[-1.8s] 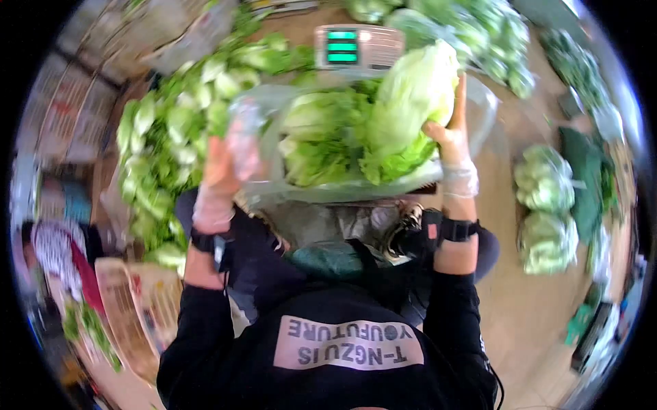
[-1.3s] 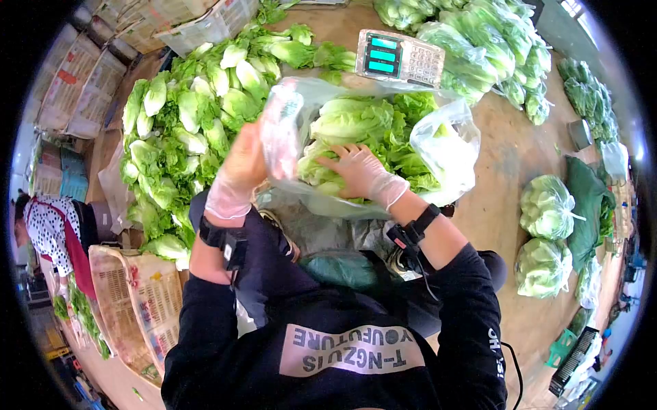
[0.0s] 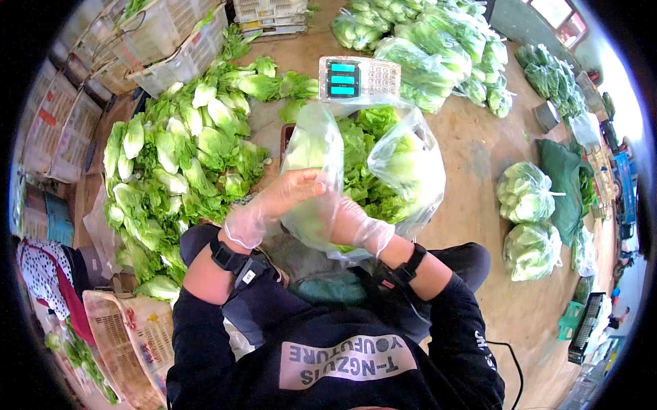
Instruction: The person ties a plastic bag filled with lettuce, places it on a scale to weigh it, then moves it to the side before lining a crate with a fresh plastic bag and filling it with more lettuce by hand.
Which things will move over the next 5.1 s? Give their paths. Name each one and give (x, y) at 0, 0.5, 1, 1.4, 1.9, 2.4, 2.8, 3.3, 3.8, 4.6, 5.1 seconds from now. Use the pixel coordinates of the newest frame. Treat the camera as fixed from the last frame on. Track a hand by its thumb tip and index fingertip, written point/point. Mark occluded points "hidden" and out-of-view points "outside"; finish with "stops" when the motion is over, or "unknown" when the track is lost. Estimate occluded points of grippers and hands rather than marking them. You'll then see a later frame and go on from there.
clear plastic bag of lettuce: (361, 176) (358, 172) (358, 163) (362, 168) (358, 166) (359, 170) (373, 167) (355, 165) (351, 174) (368, 173) (342, 178)
head of green lettuce: (326, 190) (326, 181) (341, 183) (357, 199) hidden hidden hidden hidden hidden hidden hidden
head of green lettuce: hidden hidden hidden hidden hidden hidden hidden hidden (148, 247) (154, 238) (175, 291)
left hand: (323, 179)/(330, 184) (247, 125)/(283, 117) (271, 119)/(286, 120) (275, 118)/(311, 128) (253, 94)/(290, 97) (259, 104)/(301, 102) (285, 86)/(339, 88) (286, 115)/(302, 109) (170, 259)/(177, 259) (178, 257)/(166, 263) (165, 314)/(168, 303)
right hand: (319, 214)/(312, 203) (330, 208)/(313, 188) (334, 222)/(319, 194) (325, 249)/(321, 240) (421, 227)/(427, 218) (312, 200)/(310, 190) (334, 214)/(319, 192) (319, 205)/(313, 184) (361, 204)/(356, 180) (401, 176)/(400, 166) (327, 207)/(321, 197)

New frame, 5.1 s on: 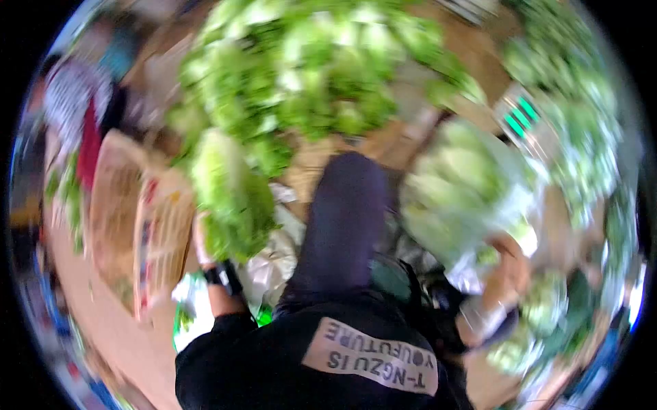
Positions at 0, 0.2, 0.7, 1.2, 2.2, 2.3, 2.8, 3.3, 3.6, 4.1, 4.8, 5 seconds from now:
clear plastic bag of lettuce: (467, 195) (484, 207) (484, 207) (498, 206) (500, 210) (494, 206) (475, 199) (483, 199) (480, 202) (500, 211) (474, 186) (464, 185)
head of green lettuce: (231, 195) (282, 167) (534, 312) (531, 202) (486, 160) (492, 161) (508, 159) stops
left hand: (203, 214)/(212, 202) (235, 210)/(249, 171) (534, 252)/(532, 224) (569, 100)/(569, 153) (553, 130)/(555, 182) (550, 142)/(538, 169) (534, 161)/(526, 174) (513, 148)/(505, 153) (526, 218)/(532, 192) (564, 194)/(528, 181) (535, 198)/(517, 181) (529, 199)/(511, 184)
right hand: (502, 250)/(501, 236) (489, 263)/(526, 235) (544, 318)/(543, 294) (531, 220)/(534, 182) (476, 151)/(480, 132) (477, 151)/(484, 132) (497, 234)/(516, 225) (576, 254)/(568, 247) (559, 240)/(543, 243) (582, 275)/(581, 271) (538, 127)/(535, 124) (529, 134)/(526, 126)

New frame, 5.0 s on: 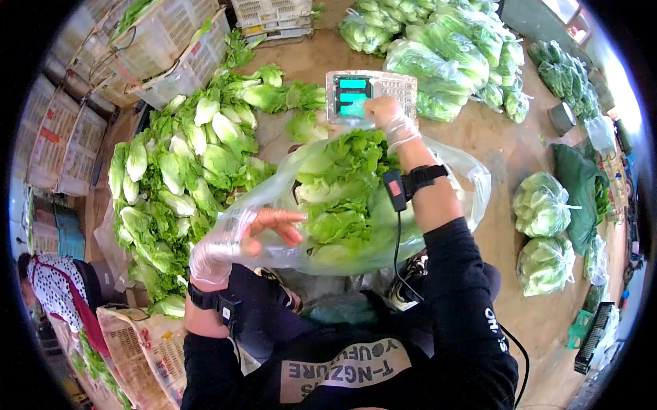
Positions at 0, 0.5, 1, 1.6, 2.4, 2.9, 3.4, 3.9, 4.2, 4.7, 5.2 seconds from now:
clear plastic bag of lettuce: (349, 200) (382, 221) (397, 215) (384, 205) (407, 204) (396, 208) (387, 212) (406, 207) (387, 211) (390, 209) (376, 200)
left hand: (256, 248)/(297, 214) (391, 165)/(420, 131) (386, 133)/(386, 154) (390, 176)/(389, 166) (379, 124)/(384, 120) (373, 153)/(373, 154) (366, 179)/(368, 170) (392, 180)/(403, 183) (386, 193)/(389, 194) (399, 167)/(399, 170) (366, 136)/(366, 136)
right hand: (368, 107)/(363, 102) (410, 155)/(408, 158) (392, 229)/(397, 232) (377, 155)/(364, 146) (390, 139)/(380, 146) (392, 149)/(395, 142) (349, 151)/(351, 147) (377, 207)/(378, 207) (398, 197)/(395, 192) (408, 177)/(412, 182) (389, 224)/(390, 220)

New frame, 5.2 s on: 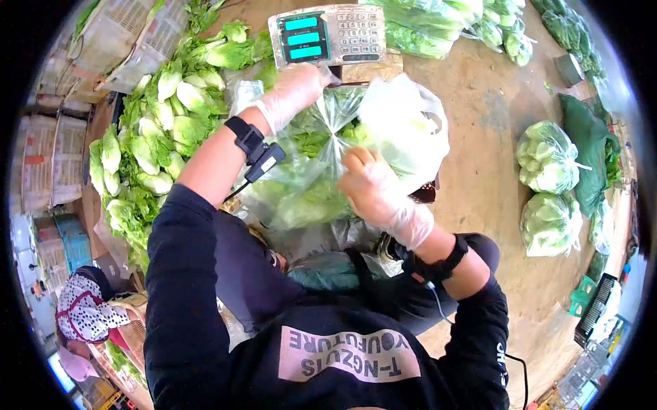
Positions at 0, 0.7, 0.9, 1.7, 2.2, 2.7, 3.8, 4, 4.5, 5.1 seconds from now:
clear plastic bag of lettuce: (334, 154) (333, 161) (332, 160) (331, 154) (339, 158) (328, 161) (337, 197) (331, 195) (331, 182) (333, 159)
left hand: (320, 80)/(323, 79) (341, 114)/(340, 110) (341, 117)/(344, 129) (326, 131)/(331, 123) (327, 131)/(325, 129) (251, 108)/(232, 89) (343, 122)/(336, 81) (392, 180)/(379, 125) (301, 103)/(299, 97) (268, 91)/(262, 100)
right hand: (345, 184)/(348, 179) (341, 112)/(346, 123) (359, 97)/(356, 117) (358, 145)/(363, 145) (343, 113)/(340, 111) (386, 117)/(411, 69) (350, 92)/(321, 56) (353, 141)/(311, 100) (397, 169)/(391, 162) (430, 168)/(423, 188)

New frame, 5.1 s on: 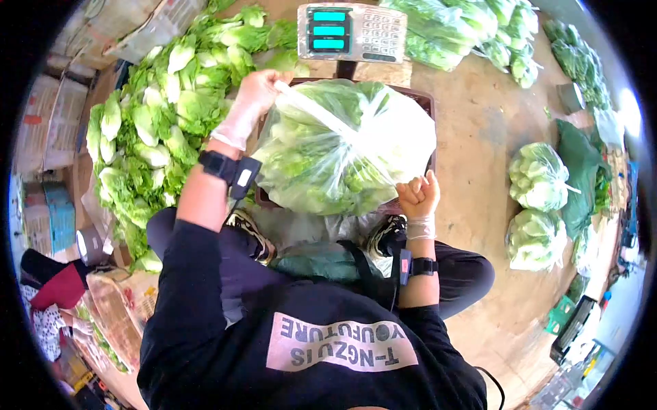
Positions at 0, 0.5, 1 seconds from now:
clear plastic bag of lettuce: (346, 143) (347, 157) (358, 145)
left hand: (292, 70)/(283, 79) (385, 96)/(376, 48) (335, 68)/(339, 65)
right hand: (435, 165)/(426, 182) (379, 103)/(371, 85) (399, 141)/(389, 138)

